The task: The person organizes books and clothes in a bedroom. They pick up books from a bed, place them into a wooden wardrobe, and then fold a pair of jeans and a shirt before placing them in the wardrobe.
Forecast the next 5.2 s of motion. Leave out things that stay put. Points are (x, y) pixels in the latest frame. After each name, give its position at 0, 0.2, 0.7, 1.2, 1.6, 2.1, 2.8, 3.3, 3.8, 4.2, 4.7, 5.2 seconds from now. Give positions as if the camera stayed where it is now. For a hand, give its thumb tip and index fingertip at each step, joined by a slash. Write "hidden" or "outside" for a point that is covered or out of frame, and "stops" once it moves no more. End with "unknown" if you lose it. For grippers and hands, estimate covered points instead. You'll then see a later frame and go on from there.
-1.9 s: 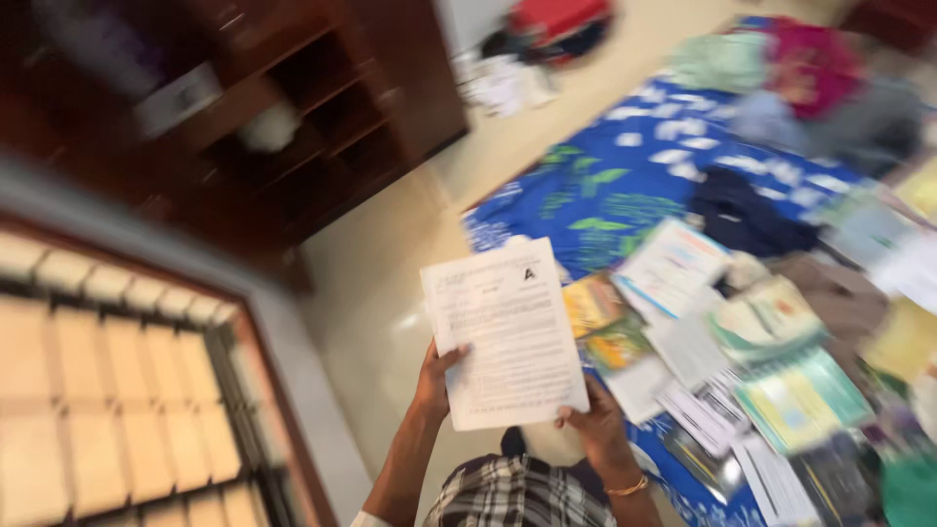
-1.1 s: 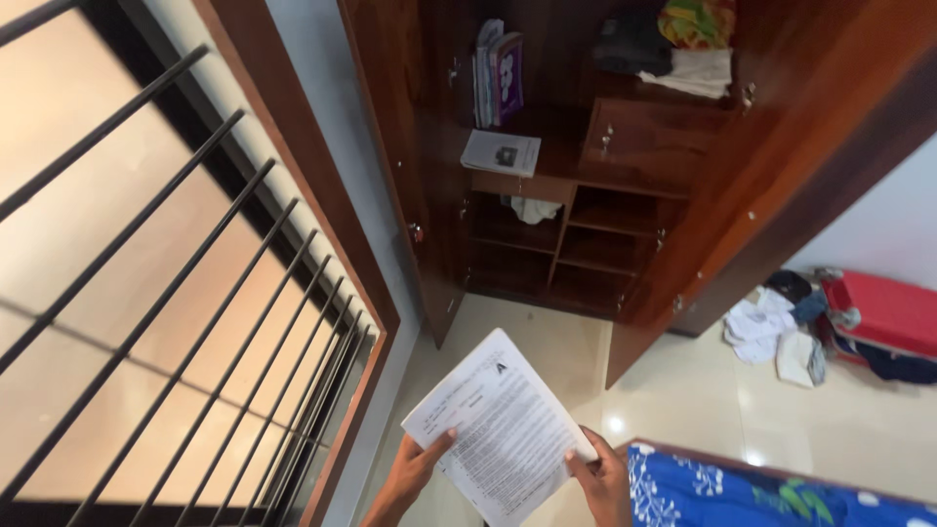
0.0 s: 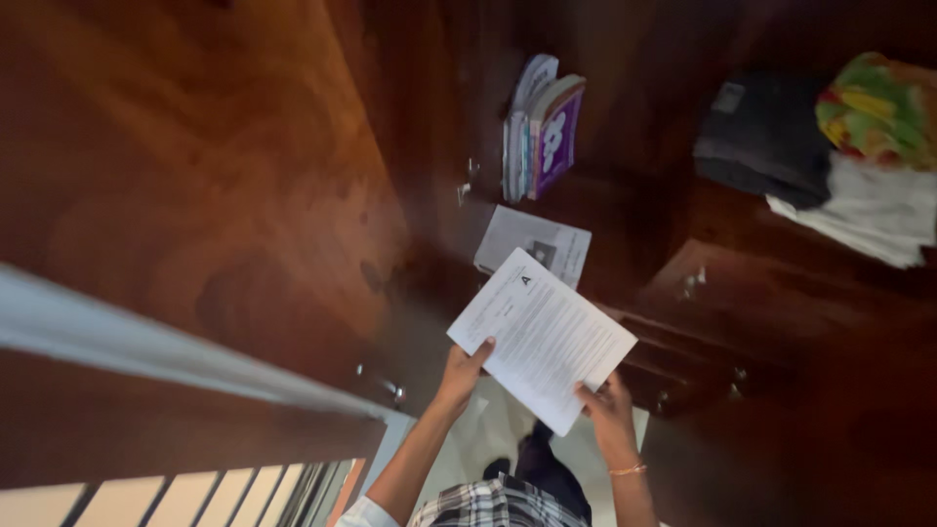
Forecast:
white printed question booklet marked A: (542, 340) (552, 286) (537, 249) (537, 251) (540, 243) stops
left hand: (492, 341)/(497, 337) (498, 298)/(502, 294) (491, 271)/(493, 274) (489, 271)/(489, 272) (481, 286)/(484, 288) (538, 306)/(565, 311) outside outside outside outside outside outside
right hand: (574, 386)/(584, 366) (587, 320)/(594, 307) (566, 261)/(573, 253) (587, 272)/(597, 266) (589, 301)/(599, 299) (649, 495)/(657, 479) outside outside outside outside outside outside

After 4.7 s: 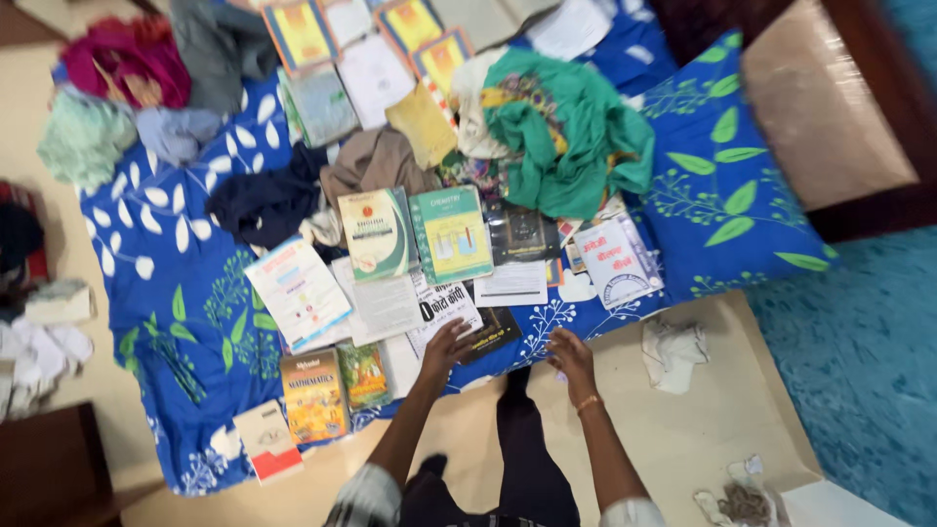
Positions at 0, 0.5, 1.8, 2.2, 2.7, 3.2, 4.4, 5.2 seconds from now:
white question booklet with black stripe: (511, 284) (510, 289) outside outside outside outside outside outside
left hand: (454, 327)/(462, 316) (487, 295)/(475, 284) outside outside outside outside outside outside
right hand: (553, 340)/(553, 327) (529, 308)/(545, 290) outside/(377, 503) outside outside outside outside outside

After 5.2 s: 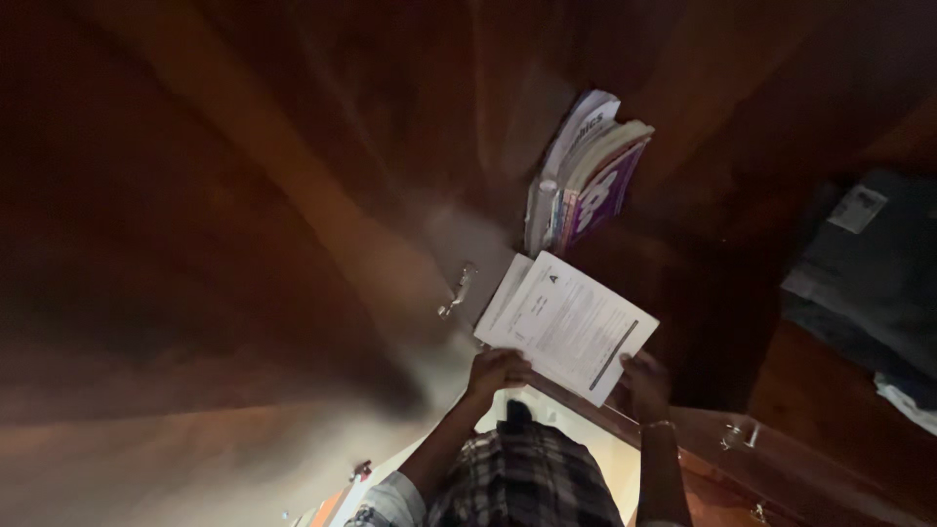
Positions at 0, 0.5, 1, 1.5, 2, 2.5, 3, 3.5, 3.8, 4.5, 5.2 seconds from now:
white question booklet with black stripe: (575, 326) (554, 327) stops
left hand: (514, 354)/(520, 355) (501, 353)/(506, 353) (495, 355)/(499, 354) (432, 425)/(470, 413) outside outside outside outside outside outside outside
right hand: (621, 355)/(622, 346) (602, 345)/(603, 337) (592, 351)/(618, 348) outside/(645, 499) outside outside outside outside outside outside outside

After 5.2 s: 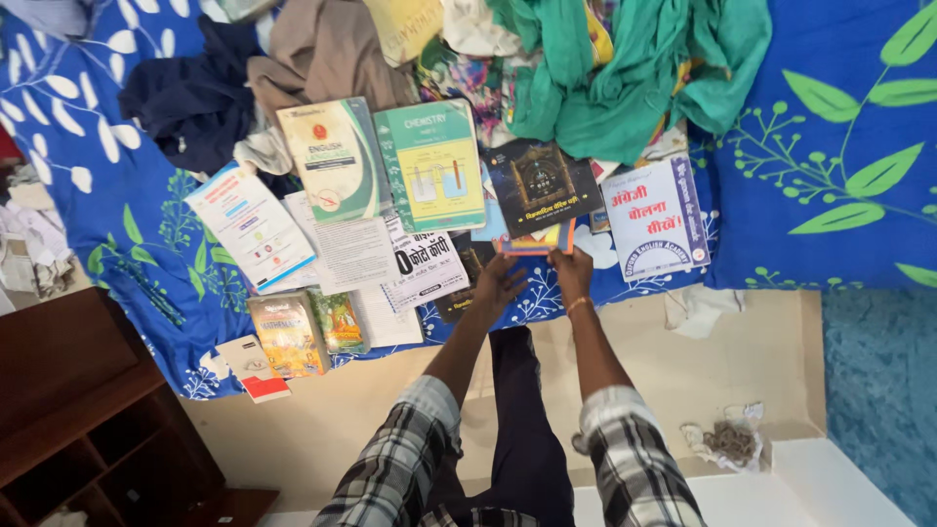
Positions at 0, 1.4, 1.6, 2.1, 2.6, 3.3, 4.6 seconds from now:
yellow book with blue and orange border: (536, 239) outside outside outside outside outside outside
left hand: (509, 255)/(512, 246) outside outside outside outside outside outside
right hand: (552, 246)/(551, 251) outside outside outside outside outside outside

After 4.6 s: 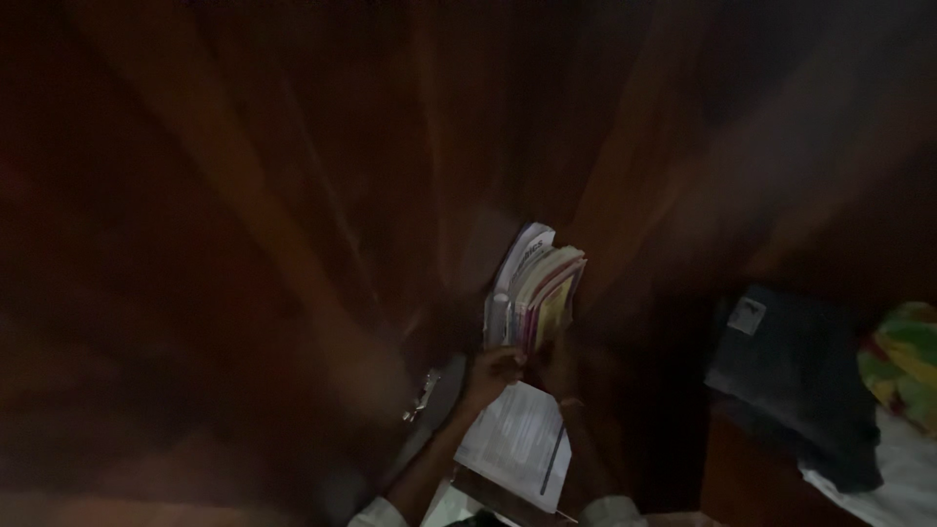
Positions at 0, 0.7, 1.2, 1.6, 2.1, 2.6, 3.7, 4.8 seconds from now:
left hand: (517, 369)/(521, 354) outside outside unknown
right hand: (527, 347)/(556, 310) outside unknown

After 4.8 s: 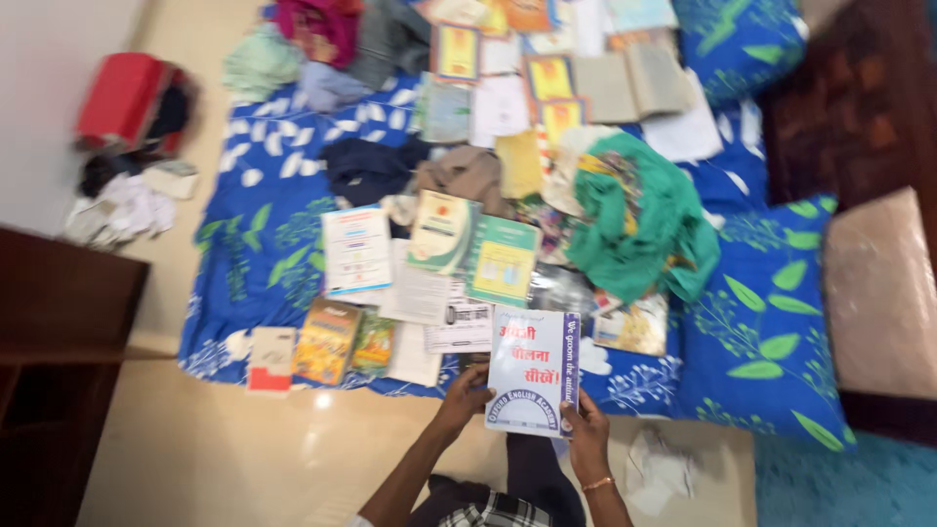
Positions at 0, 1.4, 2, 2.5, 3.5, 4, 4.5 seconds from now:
white and purple book with red Hindi title: (533, 372) outside outside outside outside outside outside
left hand: (495, 391)/(495, 367) outside outside outside outside outside outside
right hand: (562, 403)/(567, 382) outside outside outside outside outside outside

